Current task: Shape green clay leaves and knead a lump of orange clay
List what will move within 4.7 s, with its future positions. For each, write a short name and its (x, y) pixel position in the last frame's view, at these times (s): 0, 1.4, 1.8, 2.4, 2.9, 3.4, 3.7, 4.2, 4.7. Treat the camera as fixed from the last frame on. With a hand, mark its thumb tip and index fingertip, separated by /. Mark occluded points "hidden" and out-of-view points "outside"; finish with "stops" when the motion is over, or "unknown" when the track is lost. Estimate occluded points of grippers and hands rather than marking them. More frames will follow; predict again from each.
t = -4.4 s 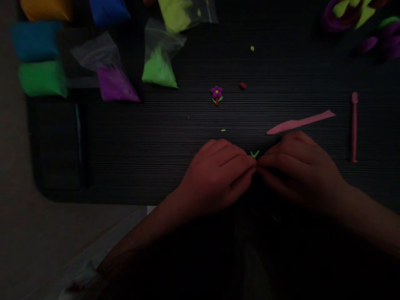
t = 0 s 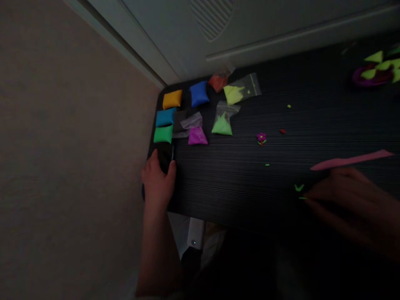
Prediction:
small green clay leaf: (302, 198) hidden (303, 190) (315, 198) (323, 198) (323, 211) (321, 213) stops
left hand: (176, 163)/(159, 149) (318, 203)/(310, 179) (310, 196)/(312, 188) (312, 198)/(312, 194) (317, 206)/(323, 197) (320, 216)/(327, 213) (322, 219)/(329, 216) stops
right hand: (312, 207)/(306, 202) (320, 202)/(316, 196) (317, 199)/(314, 196) (323, 207)/(316, 200) (328, 206)/(325, 205) (324, 216)/(319, 214) (325, 219)/(320, 217) stops

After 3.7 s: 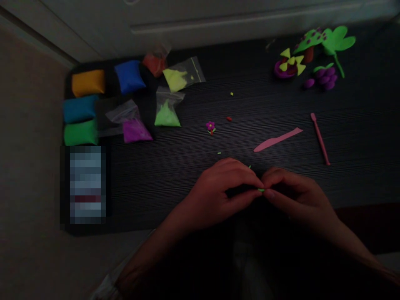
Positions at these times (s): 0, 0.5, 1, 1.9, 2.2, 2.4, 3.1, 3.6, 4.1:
left hand: (260, 195)/(266, 191) (259, 196)/(265, 193) (259, 197)/(267, 193) (258, 197)/(266, 197) (257, 197)/(264, 193) (255, 195)/(260, 191) (253, 194)/(259, 194) stops

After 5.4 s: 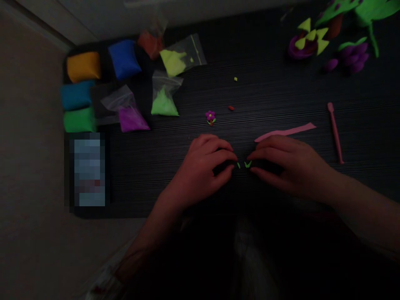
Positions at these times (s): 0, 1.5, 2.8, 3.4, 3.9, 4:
left hand: (231, 166)/(239, 161) (238, 167)/(243, 166) (234, 162)/(240, 159) (238, 178)/(242, 173) (241, 180)/(248, 168) (242, 180)/(248, 168)

